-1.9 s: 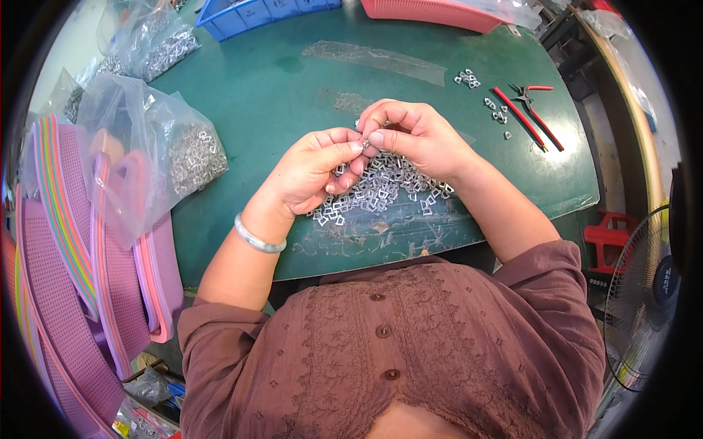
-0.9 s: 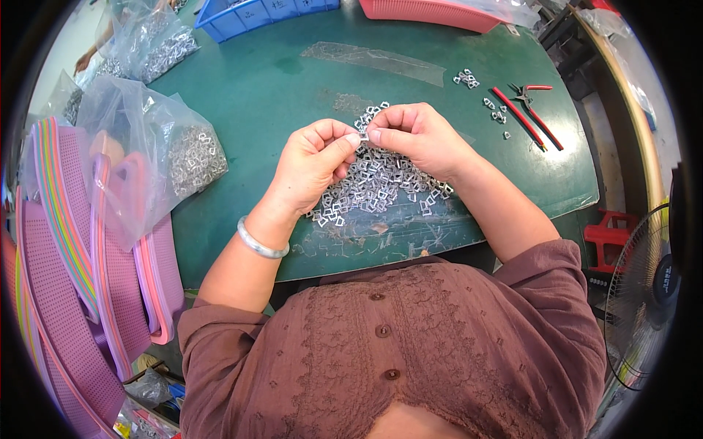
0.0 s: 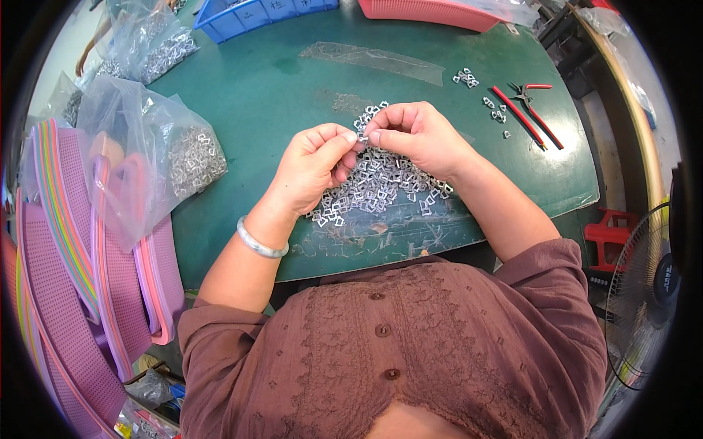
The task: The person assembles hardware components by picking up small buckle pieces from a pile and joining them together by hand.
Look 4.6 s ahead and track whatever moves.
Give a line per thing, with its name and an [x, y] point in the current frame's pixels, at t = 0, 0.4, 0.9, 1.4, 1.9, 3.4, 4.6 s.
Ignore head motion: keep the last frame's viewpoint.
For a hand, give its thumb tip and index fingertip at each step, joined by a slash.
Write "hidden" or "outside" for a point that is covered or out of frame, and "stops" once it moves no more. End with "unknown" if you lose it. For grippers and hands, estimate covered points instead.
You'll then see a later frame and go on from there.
left hand: [351, 133]/[358, 145] [353, 136]/[358, 141] [356, 136]/[360, 140] [349, 131]/[359, 136] [336, 121]/[340, 133] [336, 133]/[342, 128] [350, 133]/[352, 139]

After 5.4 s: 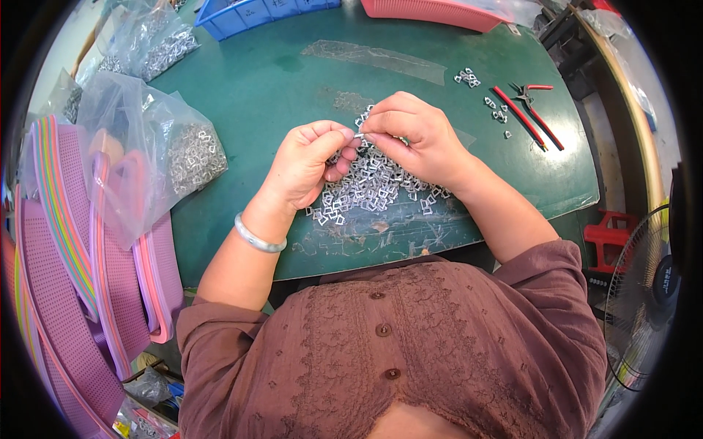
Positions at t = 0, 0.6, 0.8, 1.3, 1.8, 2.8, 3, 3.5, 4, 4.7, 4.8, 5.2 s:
small silver buckle: [359, 136] [361, 131] [362, 129] [332, 123] hidden hidden hidden hidden hidden hidden hidden hidden
handful of silver buckles: [333, 159] [328, 150] [327, 147] [323, 139] [325, 145] hidden hidden hidden hidden [320, 141] [323, 143] hidden
left hand: [347, 130]/[353, 139] [351, 129]/[356, 135] [353, 128]/[357, 136] [321, 119]/[324, 122] [334, 122]/[340, 119] [356, 133]/[359, 140] [354, 132]/[357, 139] [355, 131]/[357, 137] [358, 135]/[357, 132] [322, 123]/[331, 114] [327, 124]/[335, 116] [357, 135]/[360, 136]
right hand: [375, 136]/[374, 129] [373, 138]/[372, 126] [372, 137]/[372, 126] [372, 143]/[370, 139] [373, 139]/[373, 136] [371, 126]/[367, 127] [372, 124]/[365, 128] [373, 129]/[366, 129] [374, 133]/[364, 126] [366, 142]/[361, 139] [366, 139]/[361, 136] [368, 119]/[362, 124]

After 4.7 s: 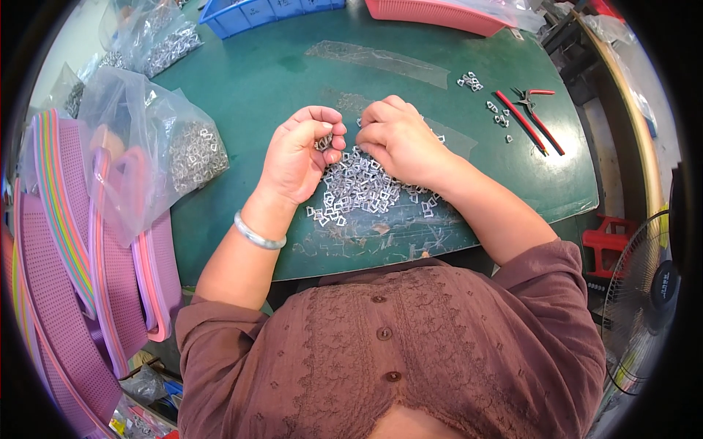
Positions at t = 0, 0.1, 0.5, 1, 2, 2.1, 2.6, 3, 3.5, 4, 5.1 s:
small silver buckle: hidden hidden [364, 133] [364, 131] [365, 133] [365, 133] [366, 135] [367, 136] [370, 132] [415, 134] [491, 176]
left hand: [325, 124]/[334, 114] [330, 125]/[338, 117] [360, 136]/[363, 137] [361, 135]/[364, 137] [360, 136]/[362, 141] [360, 136]/[362, 141] [366, 138]/[364, 145] [366, 140]/[365, 146] [360, 138]/[366, 145] [352, 134]/[359, 141] unknown
right hand: [369, 143]/[363, 140] [369, 140]/[364, 138] [372, 121]/[365, 125] [374, 126]/[369, 134] [374, 133]/[371, 138] [374, 133]/[370, 138] [375, 137]/[370, 141] [374, 137]/[371, 140] [381, 136]/[382, 141] [426, 137]/[430, 141] [505, 191]/[508, 188]

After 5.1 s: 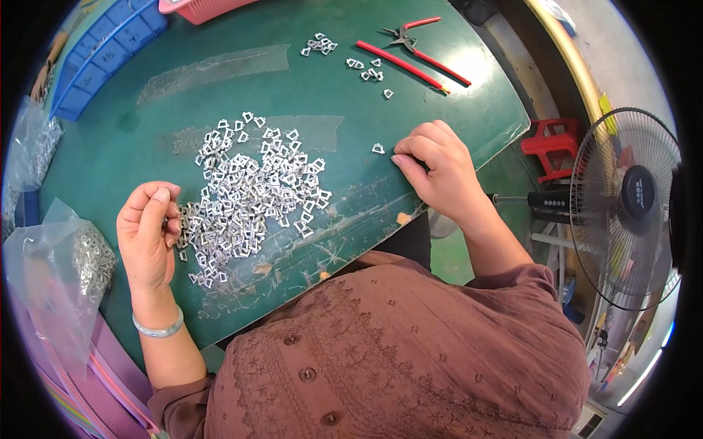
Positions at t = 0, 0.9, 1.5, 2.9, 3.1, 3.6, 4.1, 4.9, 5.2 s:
small silver buckle: [378, 148] [368, 79] hidden hidden hidden hidden hidden hidden hidden
right hand: [402, 159]/[404, 154] [378, 83]/[380, 77] [245, 162]/[237, 154] [199, 168]/[202, 172] stops

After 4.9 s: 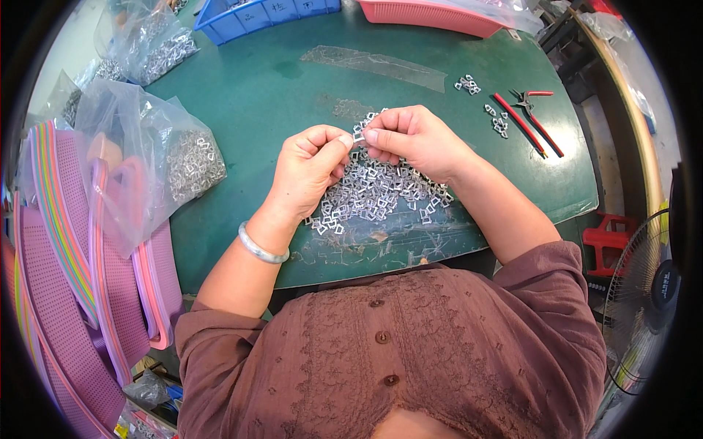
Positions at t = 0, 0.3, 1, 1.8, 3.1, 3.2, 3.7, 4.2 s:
left hand: [347, 136]/[353, 143] [350, 138]/[354, 138] [346, 136]/[349, 134] [359, 147]/[360, 150] [351, 142]/[355, 148] stops
right hand: [368, 133]/[364, 141] [368, 134]/[365, 141] [371, 137]/[366, 137] [374, 148]/[376, 148] [370, 142]/[368, 143] stops

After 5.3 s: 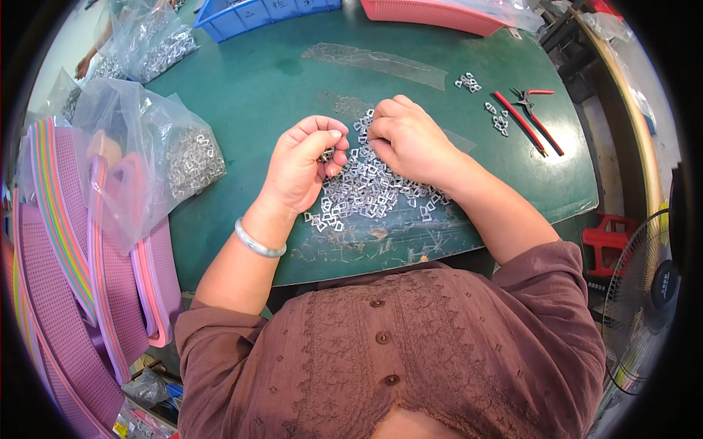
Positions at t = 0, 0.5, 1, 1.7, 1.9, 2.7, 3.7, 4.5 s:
left hand: [335, 133]/[341, 131] [341, 133]/[346, 133] [352, 138]/[356, 140] [350, 135]/[354, 140] [350, 135]/[355, 141] [357, 141]/[359, 138] [315, 123]/[323, 128] [352, 135]/[356, 141]
right hand: [377, 142]/[378, 137] [375, 145]/[378, 139] [372, 133]/[373, 135] [370, 129]/[364, 137] [370, 130]/[364, 139] [370, 133]/[366, 137] [375, 133]/[366, 125] [368, 128]/[365, 131]

